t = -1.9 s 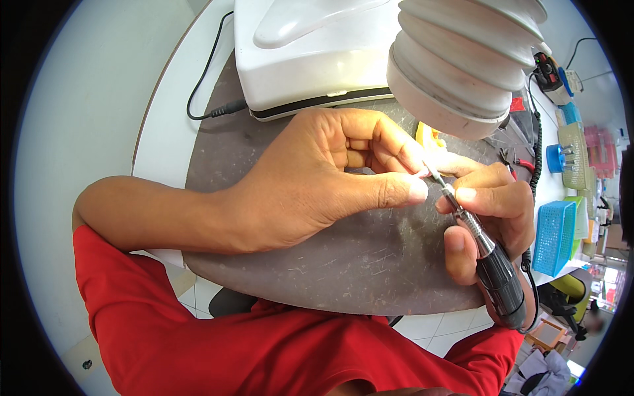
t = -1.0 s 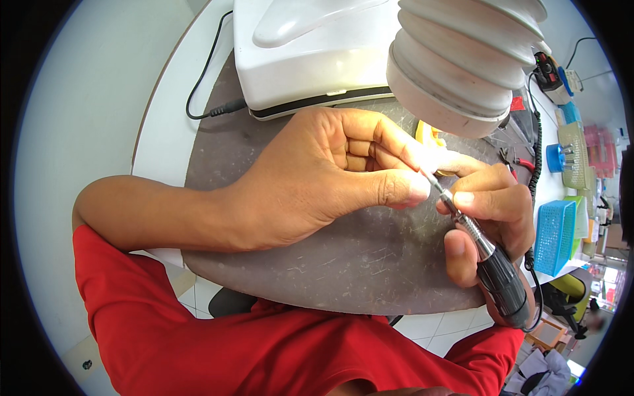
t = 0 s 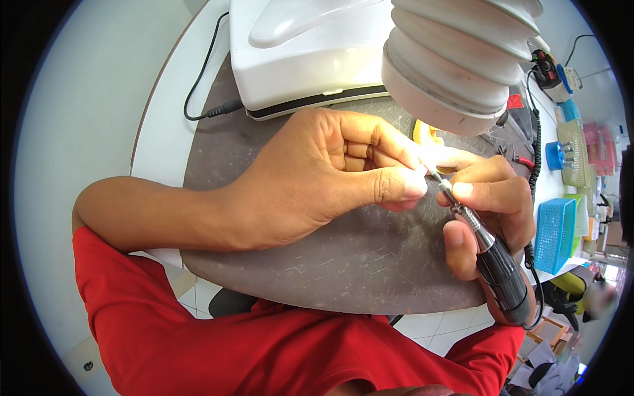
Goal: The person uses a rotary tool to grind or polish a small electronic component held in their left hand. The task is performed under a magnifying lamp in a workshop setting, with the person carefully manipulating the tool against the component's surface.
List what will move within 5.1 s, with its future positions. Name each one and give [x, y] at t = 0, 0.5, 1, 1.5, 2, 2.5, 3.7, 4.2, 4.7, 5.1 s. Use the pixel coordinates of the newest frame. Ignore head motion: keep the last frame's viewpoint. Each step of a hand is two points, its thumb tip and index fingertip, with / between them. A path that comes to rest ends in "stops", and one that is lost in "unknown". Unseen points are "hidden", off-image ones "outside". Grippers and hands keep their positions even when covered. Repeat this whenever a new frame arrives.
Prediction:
black and silver rotary handpiece: [490, 250] [490, 251] [489, 248] [490, 252] [488, 248] [487, 251] [489, 240] [485, 239] [482, 243] [479, 243]
small white crown-like component: [422, 169] [419, 170] [422, 168] [420, 167] [419, 164] [419, 170] [428, 186] [428, 182] stops
right hand: [444, 240]/[464, 196] [446, 234]/[463, 193] [445, 234]/[464, 190] [444, 233]/[461, 189] [444, 230]/[462, 190] [442, 238]/[462, 194] [426, 192]/[463, 168] [422, 195]/[460, 171] [421, 192]/[461, 173] [419, 193]/[456, 177]

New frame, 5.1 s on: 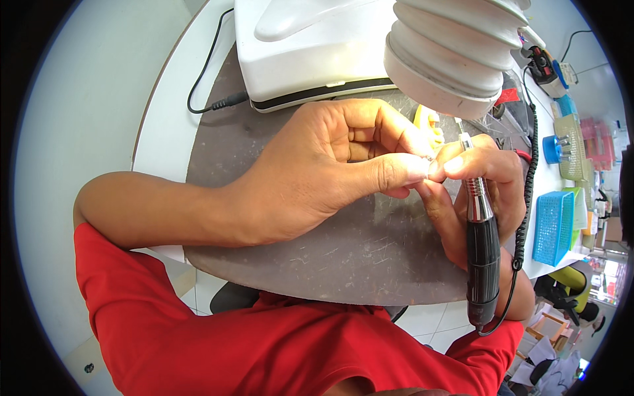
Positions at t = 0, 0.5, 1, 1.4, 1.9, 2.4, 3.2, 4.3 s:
black and silver rotary handpiece: [481, 228] [489, 226] [493, 221] [514, 225] [484, 241] [481, 240] [481, 239] [477, 254]
small white crown-like component: [432, 166] [427, 166] [427, 167] [421, 152] [417, 156] [416, 153] [415, 154] [423, 153]
left hand: [414, 171]/[420, 154] [411, 168]/[415, 155] [405, 174]/[410, 161] [407, 164]/[424, 147] [406, 160]/[417, 152] [405, 161]/[414, 149] [403, 162]/[412, 150] [407, 160]/[423, 141]
right hand: [421, 181]/[456, 163] [427, 180]/[462, 157] [430, 174]/[461, 144] [473, 190]/[477, 159] [442, 209]/[463, 182] [437, 211]/[458, 182] [436, 207]/[454, 178] [430, 222]/[462, 204]

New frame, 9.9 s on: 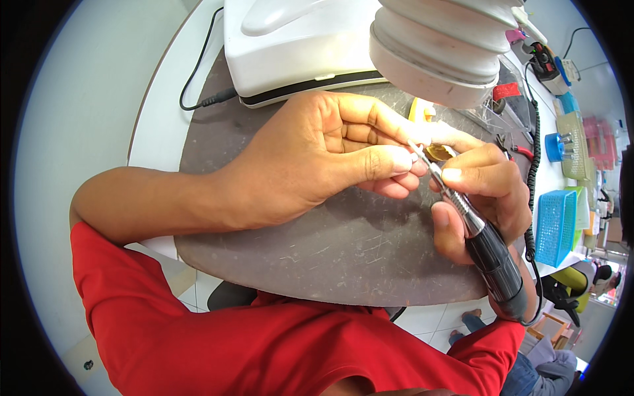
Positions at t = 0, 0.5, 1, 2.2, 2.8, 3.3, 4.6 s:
black and silver rotary handpiece: [481, 237] [481, 235] [482, 237] [483, 237] [483, 241] [507, 223] [489, 226]
small white crown-like component: [415, 154] [416, 154] [414, 153] [415, 153] [416, 152] [418, 151] [427, 168]
left hand: [405, 156]/[418, 144] [407, 156]/[417, 144] [407, 156]/[418, 143] [405, 156]/[416, 140] [407, 156]/[418, 140] [407, 158]/[422, 140] [407, 172]/[409, 159]
right hand: [436, 207]/[453, 174] [438, 204]/[452, 174] [438, 209]/[454, 175] [442, 210]/[456, 177] [439, 211]/[454, 176] [454, 179]/[483, 148] [426, 178]/[465, 158]

